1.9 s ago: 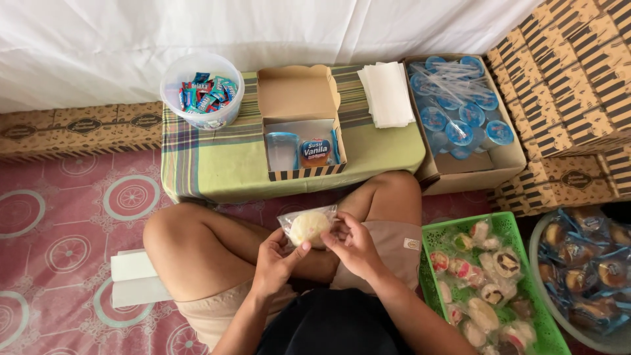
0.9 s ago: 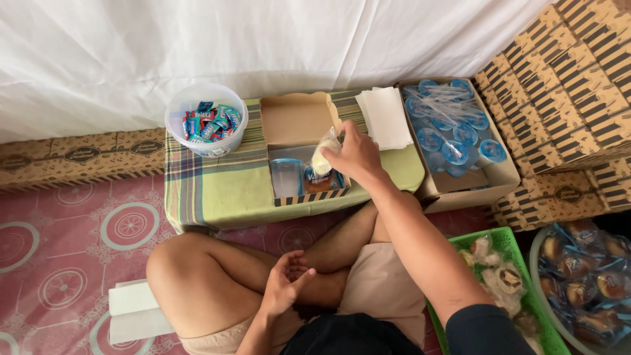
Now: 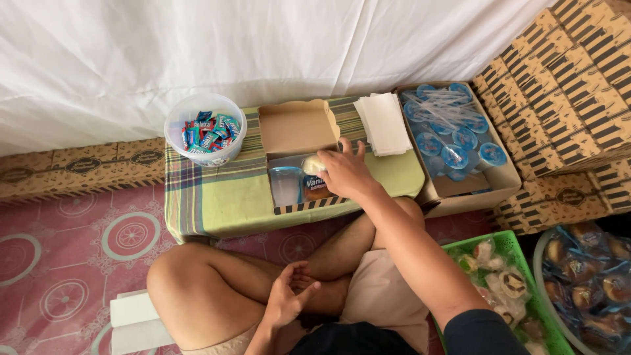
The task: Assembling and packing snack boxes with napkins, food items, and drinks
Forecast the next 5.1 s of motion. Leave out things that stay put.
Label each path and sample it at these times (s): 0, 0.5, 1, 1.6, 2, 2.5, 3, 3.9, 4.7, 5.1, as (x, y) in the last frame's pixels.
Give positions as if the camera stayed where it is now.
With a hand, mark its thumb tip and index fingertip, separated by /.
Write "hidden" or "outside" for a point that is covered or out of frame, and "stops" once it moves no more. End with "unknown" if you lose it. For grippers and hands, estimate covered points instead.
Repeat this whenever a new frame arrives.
small blue wrapped candy: hidden hidden hidden hidden hidden (334, 233) (331, 226) (330, 189) (316, 181) (317, 181)
left hand: (319, 283)/(308, 264) (319, 283)/(309, 264) (216, 149)/(214, 145) (213, 140)/(212, 137) (234, 145)/(235, 139) (323, 236)/(332, 229) (332, 228)/(319, 216) (325, 194)/(327, 187) (314, 187)/(301, 179) (313, 187)/(303, 180)
right hand: (319, 173)/(321, 160) (325, 169)/(322, 146) (368, 170)/(376, 173) (367, 172)/(375, 175) (370, 170)/(378, 169) (330, 237)/(326, 230) (336, 228)/(333, 227) (336, 192)/(336, 182) (332, 185)/(336, 188) (328, 183)/(337, 186)

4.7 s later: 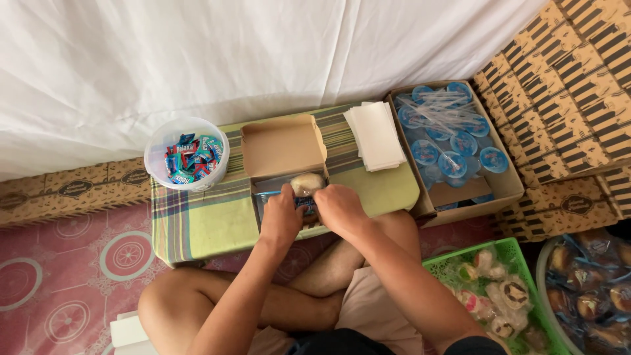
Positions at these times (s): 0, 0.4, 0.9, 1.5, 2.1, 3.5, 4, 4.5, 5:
patterned cardboard snack box: (288, 187) (288, 187) (288, 187) (289, 189) (291, 192) (290, 205) (286, 208) (286, 199) (289, 202)
left hand: (304, 208)/(290, 201) (302, 209)/(291, 202) (234, 170)/(245, 173) (255, 168)/(250, 166) (249, 184)/(250, 175) (258, 223)/(227, 210) (248, 192)/(239, 180) (239, 183)/(234, 161) (243, 198)/(245, 176)
right hand: (322, 204)/(327, 208) (316, 206)/(326, 208) (335, 151)/(333, 150) (312, 156)/(319, 151) (328, 168)/(329, 155) (335, 203)/(351, 188) (335, 181)/(334, 165) (335, 173)/(332, 153) (342, 176)/(335, 156)

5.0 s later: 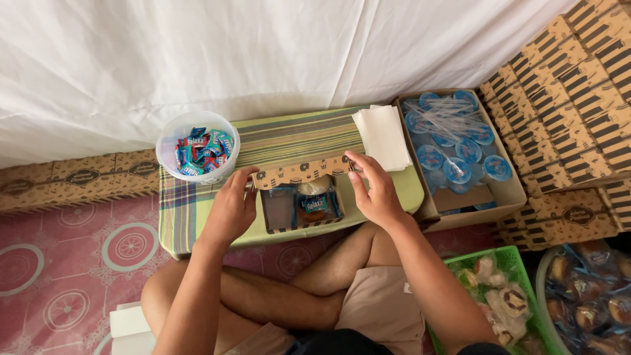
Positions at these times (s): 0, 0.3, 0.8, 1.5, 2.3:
left hand: (253, 191)/(257, 169) (255, 203)/(262, 179) (285, 232)/(282, 206) (314, 197)/(293, 167) (277, 195)/(258, 178)
right hand: (353, 173)/(347, 154) (351, 192)/(347, 173) (337, 229)/(331, 214) (322, 206)/(331, 207) (319, 197)/(338, 166)

